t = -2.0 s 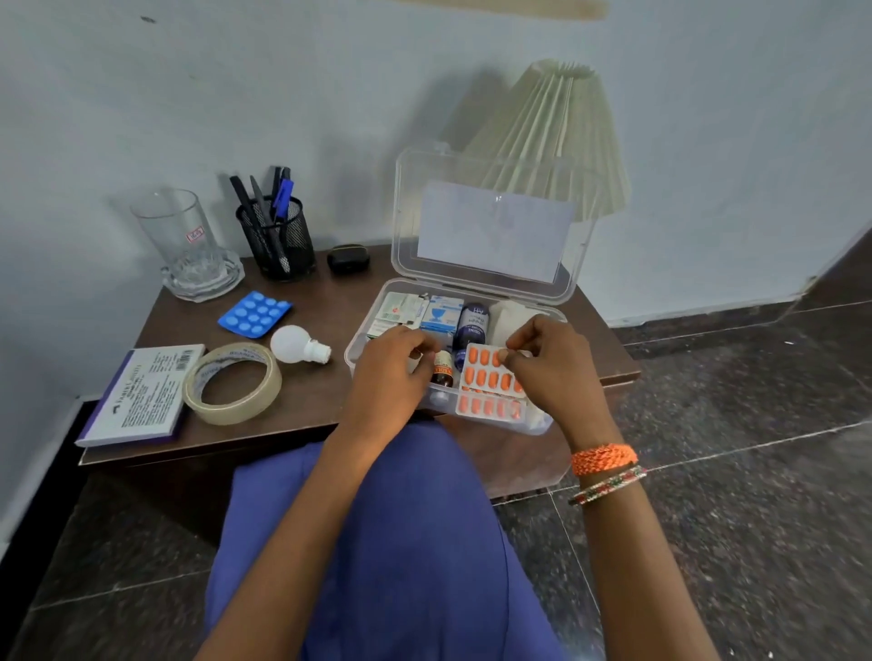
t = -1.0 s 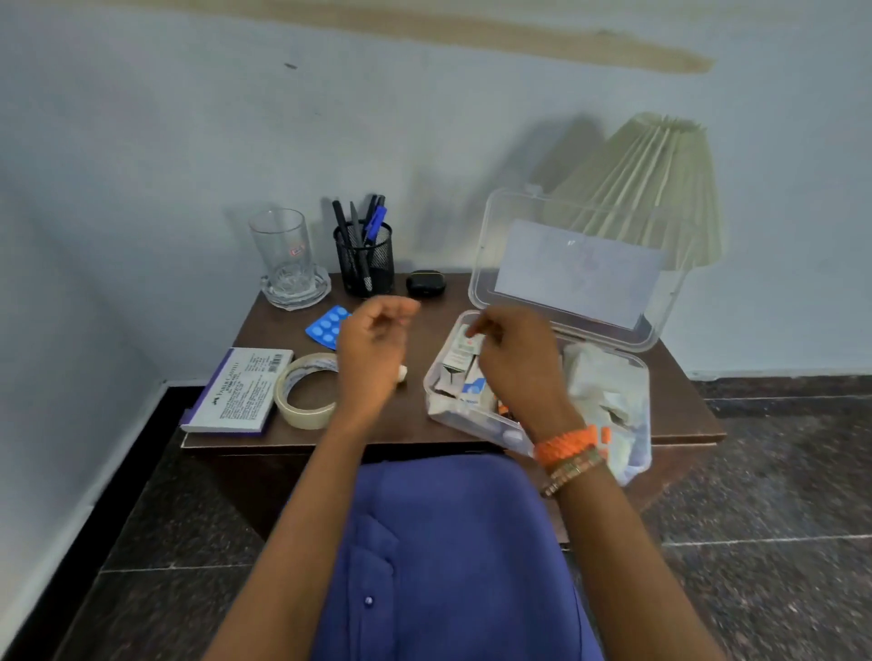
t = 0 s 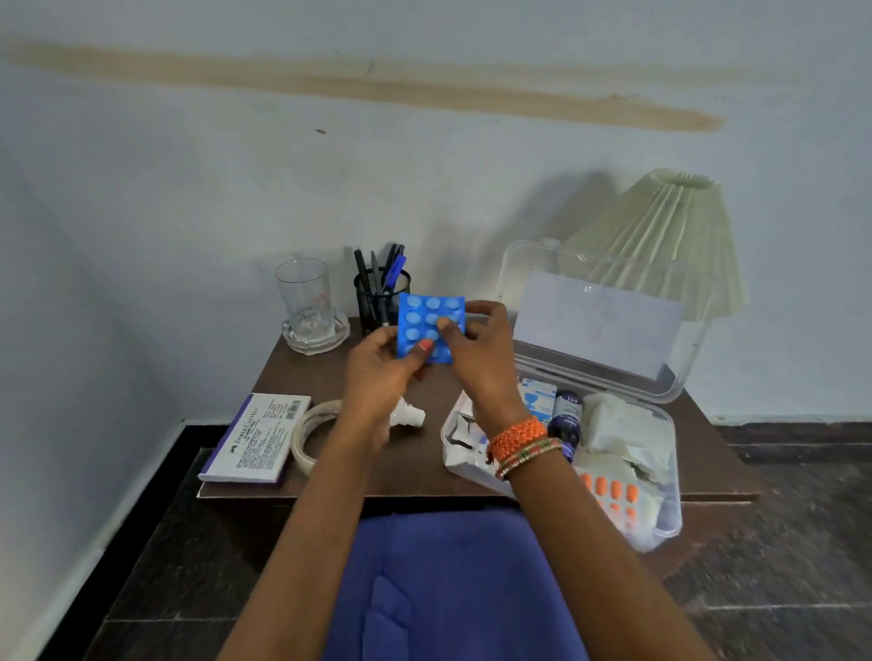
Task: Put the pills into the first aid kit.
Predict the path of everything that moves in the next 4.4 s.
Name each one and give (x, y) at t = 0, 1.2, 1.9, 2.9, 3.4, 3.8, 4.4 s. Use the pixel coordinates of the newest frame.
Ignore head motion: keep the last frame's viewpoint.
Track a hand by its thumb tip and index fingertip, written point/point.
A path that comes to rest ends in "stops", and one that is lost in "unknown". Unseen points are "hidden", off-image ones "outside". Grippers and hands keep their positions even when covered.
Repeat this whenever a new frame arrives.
blue pill blister pack: (431, 327) (600, 477) (624, 460) stops
clear plastic first aid box: (565, 443) (565, 443) (565, 443) (553, 433) (546, 436) (566, 406) (569, 405)
left hand: (431, 342)/(424, 330) (512, 441)/(511, 428) (460, 357)/(471, 337) (453, 387)/(469, 375) (450, 444)/(436, 431) (505, 426)/(510, 406) (504, 437)/(513, 392)
right hand: (443, 317)/(459, 307) (602, 462)/(600, 427) (674, 366)/(701, 352) (613, 417)/(624, 389) (648, 451)/(646, 422) (650, 427)/(642, 401) (638, 453)/(635, 409)

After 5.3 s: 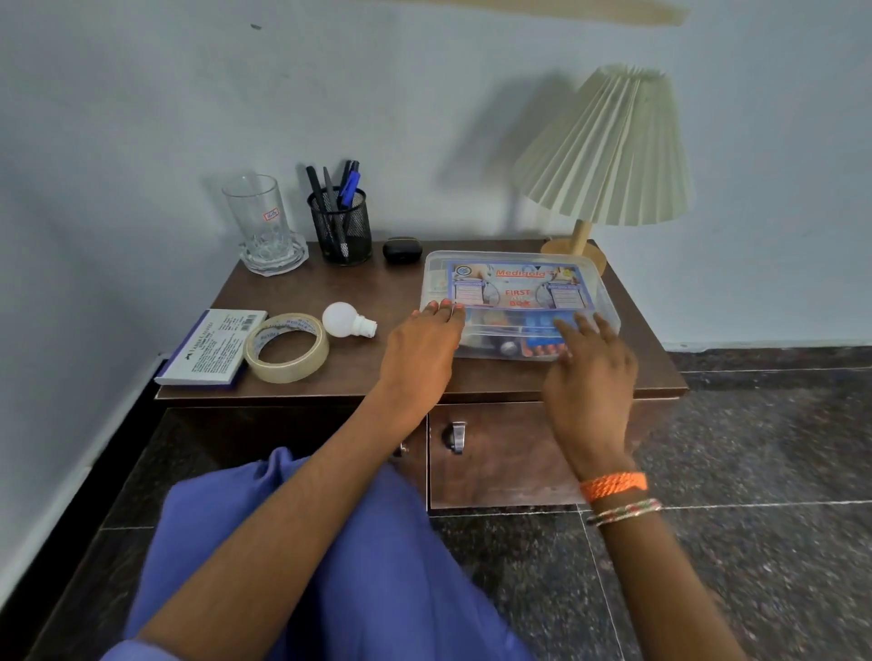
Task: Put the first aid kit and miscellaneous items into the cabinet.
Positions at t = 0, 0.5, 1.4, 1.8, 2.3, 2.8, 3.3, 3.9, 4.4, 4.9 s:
brown wooden cabinet door: (525, 457) (525, 457) (540, 488) (550, 525) (594, 587) outside outside outside outside outside
brown wooden cabinet door: (286, 436) (286, 436) (307, 484) (302, 485) (306, 462) (306, 462) (306, 462) (306, 462) (318, 488) (296, 533)
left hand: (454, 334)/(465, 289) (377, 435)/(371, 431) (399, 416)/(374, 451) (403, 410)/(307, 406) (442, 435)/(462, 455) (557, 592)/(588, 560) (628, 567)/(670, 518) (586, 488)/(613, 458) (319, 446)/(309, 453) (288, 461)/(239, 454)
right hand: (562, 362)/(559, 322) (464, 453)/(457, 429) (450, 442)/(471, 425) (425, 464)/(457, 401) (460, 434)/(477, 447) (558, 544)/(575, 522) (667, 526)/(687, 482) (715, 517)/(721, 463) (389, 472)/(398, 456) (320, 583)/(341, 562)

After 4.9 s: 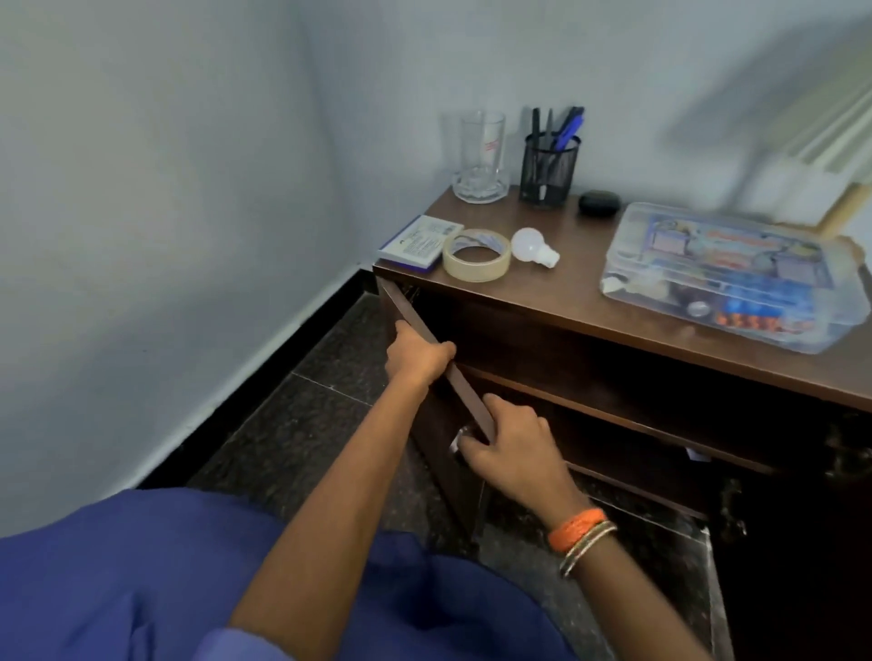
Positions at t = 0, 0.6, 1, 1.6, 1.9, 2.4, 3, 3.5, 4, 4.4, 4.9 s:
blue pill blister pack: (756, 297) (756, 297) (756, 297) (756, 297) (756, 297) (756, 297) (784, 294) (796, 478) (697, 489) (695, 443) (720, 431)
clear plastic first aid box: (733, 275) (733, 275) (733, 275) (733, 275) (733, 275) (728, 265) (745, 249) (746, 406) (671, 446) (667, 407) (676, 399)
brown wooden cabinet door: (436, 409) (415, 420) (351, 434) (326, 430) (348, 361) stops
left hand: (452, 343)/(415, 327) (424, 354)/(391, 327) (359, 368)/(370, 331) (357, 323)/(362, 296) (459, 258)/(447, 210) (648, 243)/(616, 244) (638, 255)/(625, 234) (624, 384)/(637, 392) (584, 423)/(592, 424) (600, 406)/(582, 359) (581, 406)/(596, 367)
right hand: (458, 433)/(476, 429) (377, 399)/(422, 338) (307, 377)/(379, 329) (330, 348)/(356, 325) (567, 271)/(560, 264) (813, 281)/(854, 311) (847, 278)/(867, 271) outside (764, 498)/(773, 494) (691, 439)/(781, 434) (651, 443)/(659, 403)

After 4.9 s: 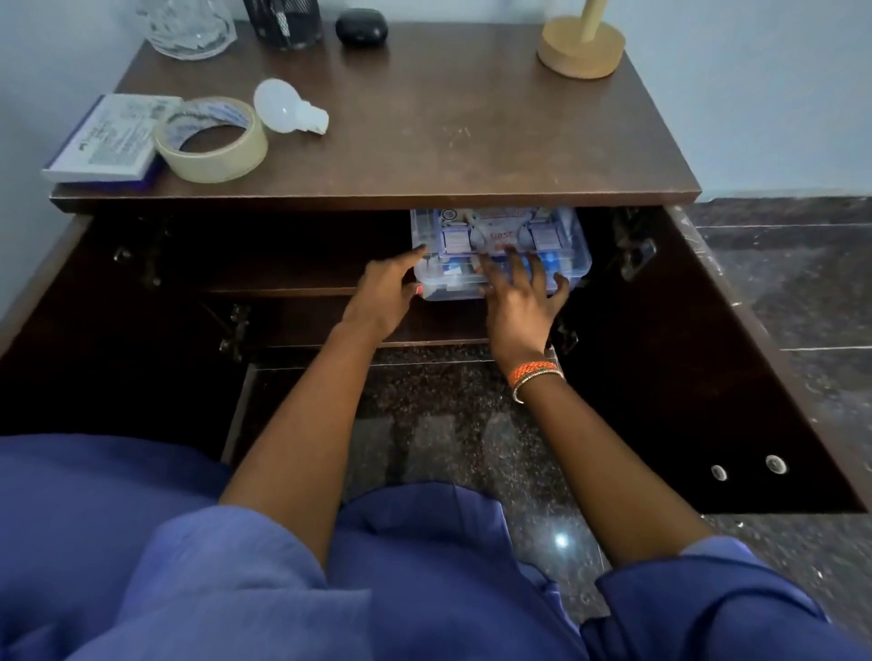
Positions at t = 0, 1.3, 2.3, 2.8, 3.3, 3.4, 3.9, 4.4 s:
blue pill blister pack: (542, 264) (540, 246) stops
clear plastic first aid box: (499, 249) (478, 242) stops
white and purple medicine box: (112, 138) (112, 138) (7, 111) (106, 170) (298, 285) (294, 282) (281, 265) (263, 250)
left hand: (418, 289)/(421, 242) (52, 168)/(49, 154) outside outside (265, 307)/(261, 290) (265, 303)/(259, 294) (259, 277)/(240, 271) (239, 292)/(232, 279)
right hand: (491, 299)/(487, 257) (186, 200)/(158, 193) (15, 101)/(28, 32) (146, 175)/(170, 139) (311, 301)/(331, 287) (305, 301)/(352, 258) (309, 287)/(300, 256) (279, 267)/(283, 252)

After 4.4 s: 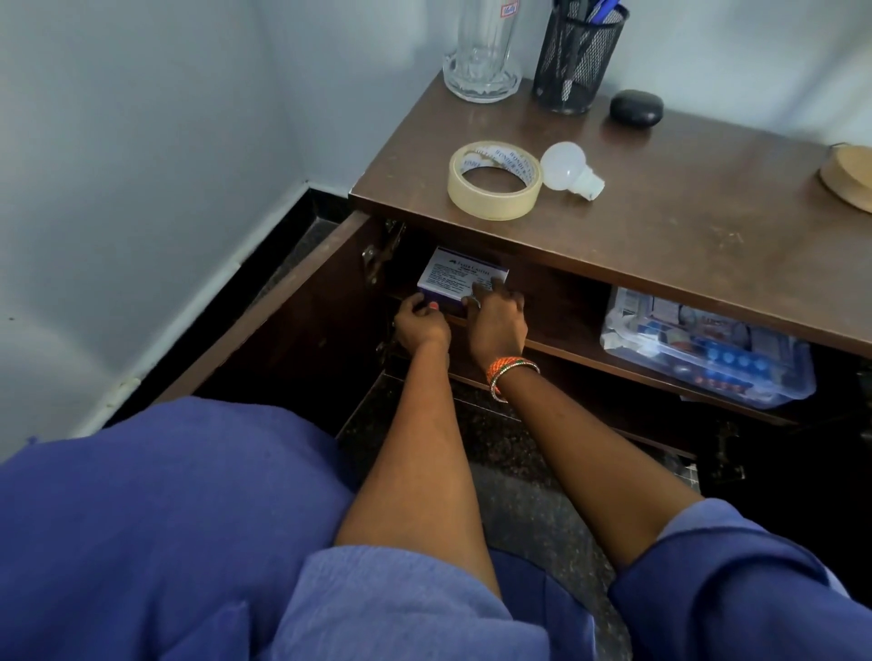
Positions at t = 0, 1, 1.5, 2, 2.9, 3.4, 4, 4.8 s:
roll of beige tape: (495, 180) (507, 193) (550, 324) (548, 300) stops
small white light bulb: (570, 170) (570, 170) (570, 170) (570, 170) (571, 173) (500, 378) (464, 347) (460, 336)
left hand: (432, 311)/(427, 296) (391, 182)/(421, 163) (471, 274)/(483, 206) (474, 273)/(486, 205) (442, 305)/(437, 268) (449, 409)/(413, 355) (421, 410)/(390, 368) (424, 400)/(398, 363)
right hand: (471, 298)/(475, 285) (513, 231)/(508, 212) (562, 370)/(545, 343) (558, 338)/(548, 314) (574, 192)/(586, 133) (499, 396)/(512, 380) (459, 355)/(470, 359) (455, 341)/(480, 346)

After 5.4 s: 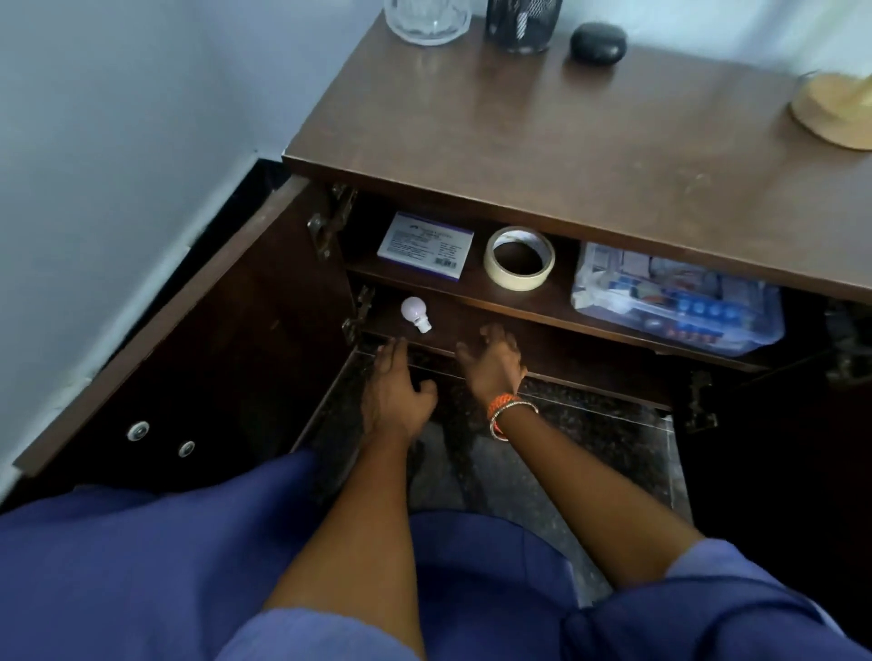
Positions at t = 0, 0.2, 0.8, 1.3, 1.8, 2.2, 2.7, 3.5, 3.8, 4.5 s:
small white light bulb: (416, 313) (416, 313) (433, 307) stops
brown wooden cabinet door: (790, 477) (790, 477) (790, 477) (790, 477) (790, 477) (790, 477) outside (852, 468) (815, 430) (794, 397)
left hand: (427, 378)/(399, 334) (415, 401)/(382, 364) (389, 388)/(362, 355) (380, 373)/(373, 354) (425, 347)/(423, 330) (662, 391)/(691, 319) outside (686, 387)/(717, 364) (676, 335)/(683, 313) (625, 277)/(601, 290)
right hand: (459, 345)/(481, 331) (425, 339)/(447, 319) (426, 314)/(449, 317) (424, 321)/(449, 325) (450, 338)/(453, 340) (806, 360)/(801, 347) outside (716, 375)/(676, 408) (622, 380)/(610, 369) (624, 337)/(610, 333)

